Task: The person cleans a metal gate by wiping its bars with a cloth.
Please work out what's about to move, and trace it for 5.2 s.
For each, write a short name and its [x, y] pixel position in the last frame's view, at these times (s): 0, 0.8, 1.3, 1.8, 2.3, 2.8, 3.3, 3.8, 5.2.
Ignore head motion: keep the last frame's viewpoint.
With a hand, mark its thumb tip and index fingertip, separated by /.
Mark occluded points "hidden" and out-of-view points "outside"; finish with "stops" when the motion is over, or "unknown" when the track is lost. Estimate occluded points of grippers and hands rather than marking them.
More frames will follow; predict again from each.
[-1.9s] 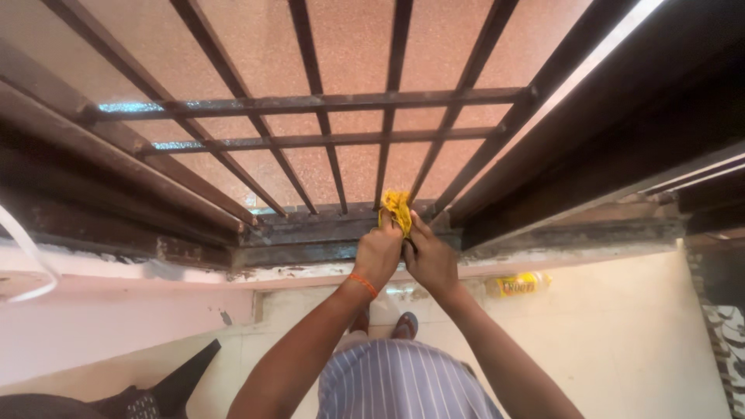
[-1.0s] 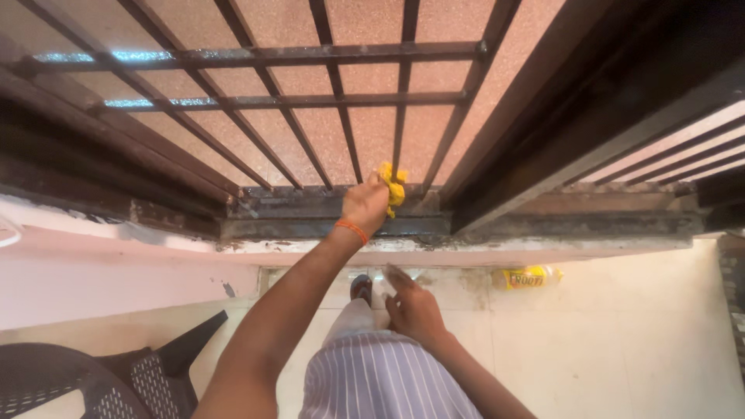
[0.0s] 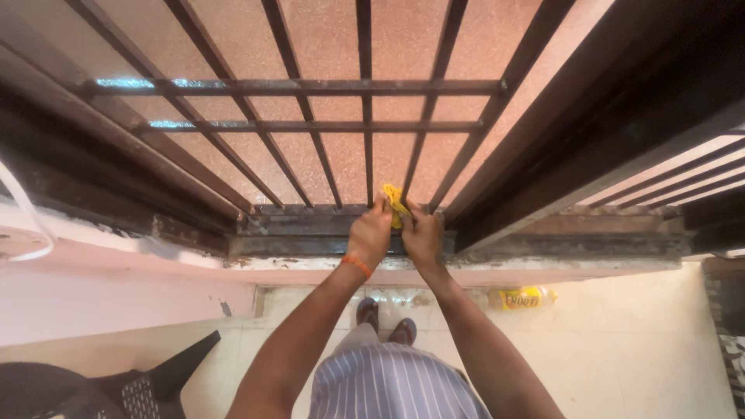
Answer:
yellow cloth: [393, 203] [384, 225] [378, 225] [390, 222] [393, 212] [381, 234] [371, 195] [352, 235] [390, 48]
left hand: [382, 223]/[388, 205] [367, 232]/[369, 222] [339, 211]/[339, 205] [377, 230]/[361, 209] [367, 217]/[367, 207] [379, 200]/[396, 198] [360, 157]/[375, 163] [341, 186]/[346, 169] [394, 67]/[399, 32]
right hand: [404, 213]/[403, 196] [410, 220]/[412, 220] [438, 206]/[429, 202] [434, 218]/[427, 215] [428, 207]/[423, 207] [439, 224]/[432, 195] [449, 199]/[443, 202] [432, 230]/[424, 230] [427, 76]/[428, 26]

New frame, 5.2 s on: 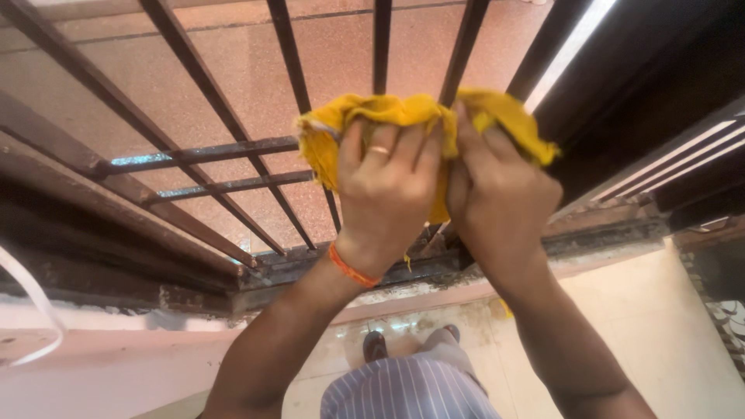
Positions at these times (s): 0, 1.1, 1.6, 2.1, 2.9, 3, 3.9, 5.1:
yellow cloth: [425, 130] [398, 139] [391, 155] [426, 129] [459, 122] [459, 121] [449, 133] [488, 121]
left hand: [431, 147]/[433, 117] [396, 162]/[390, 140] [380, 184]/[374, 153] [405, 166]/[408, 128] [439, 167]/[450, 97] [434, 179]/[447, 103] [425, 186]/[421, 119] [484, 146]/[498, 95]
right hand: [461, 150]/[460, 109] [451, 153]/[438, 119] [408, 186]/[420, 136] [425, 177]/[449, 113] [442, 187]/[455, 135] [441, 192]/[457, 139] [435, 184]/[446, 130] [471, 146]/[488, 110]

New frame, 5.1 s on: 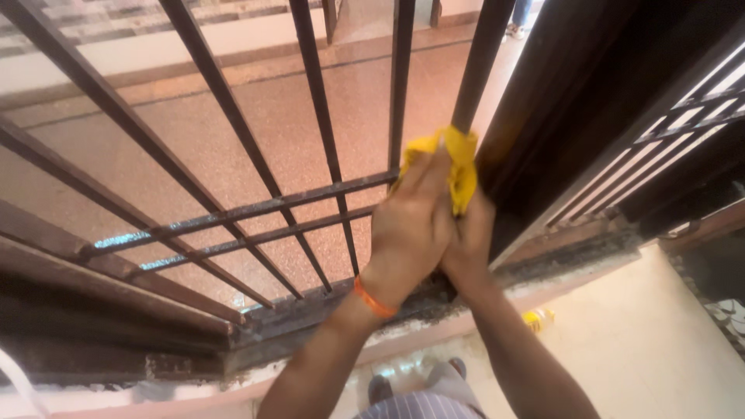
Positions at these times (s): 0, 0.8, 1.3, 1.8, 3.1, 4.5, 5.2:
yellow cloth: [442, 165] [439, 176] [429, 205] [425, 202] [453, 148] [439, 201] [438, 216]
left hand: [443, 188]/[446, 143] [451, 222]/[441, 155] [445, 242]/[431, 189] [436, 232]/[431, 187] [462, 192]/[444, 123] [459, 230]/[440, 179] [443, 248]/[433, 209]
right hand: [432, 189]/[442, 155] [440, 197]/[440, 168] [425, 224]/[429, 196] [423, 216]/[423, 195] [445, 173]/[454, 136] [438, 210]/[435, 195] [430, 228]/[434, 215]

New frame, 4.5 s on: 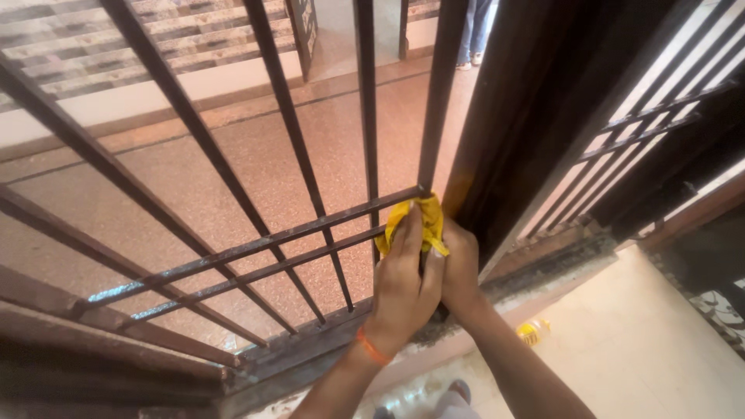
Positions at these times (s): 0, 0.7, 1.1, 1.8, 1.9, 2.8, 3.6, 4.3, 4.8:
yellow cloth: [416, 223] [418, 238] [411, 249] [411, 258] [410, 257] [412, 246] [401, 259] [404, 268] [408, 280]
left hand: [437, 249]/[414, 203] [426, 268]/[412, 232] [421, 264]/[406, 230] [412, 276]/[408, 252] [413, 277]/[405, 248] [419, 263]/[413, 237] [411, 282]/[409, 255] [415, 298]/[409, 270] [421, 304]/[409, 276]
right hand: [416, 232]/[412, 219] [412, 250]/[414, 237] [406, 257]/[411, 246] [411, 264]/[413, 260] [410, 265]/[412, 260] [414, 259]/[411, 252] [411, 267]/[408, 257] [416, 286]/[408, 271] [417, 297]/[411, 282]

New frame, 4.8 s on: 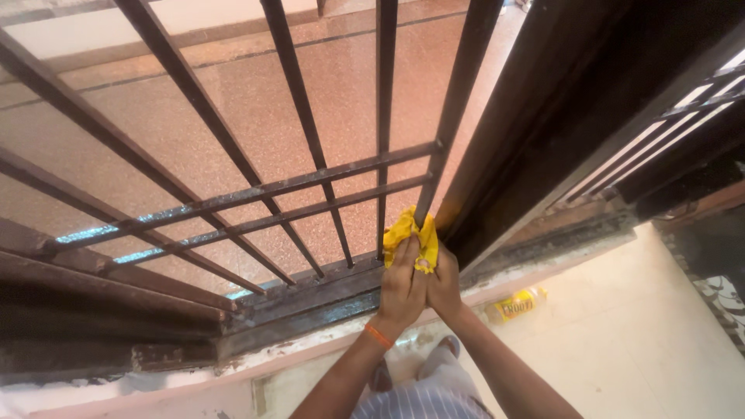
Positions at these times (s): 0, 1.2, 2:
yellow cloth: [411, 239] [402, 259] [407, 260]
left hand: [422, 264]/[412, 235] [419, 280]/[404, 251] [427, 273]/[403, 243]
right hand: [419, 257]/[413, 241] [408, 278]/[405, 262] [413, 274]/[406, 267]

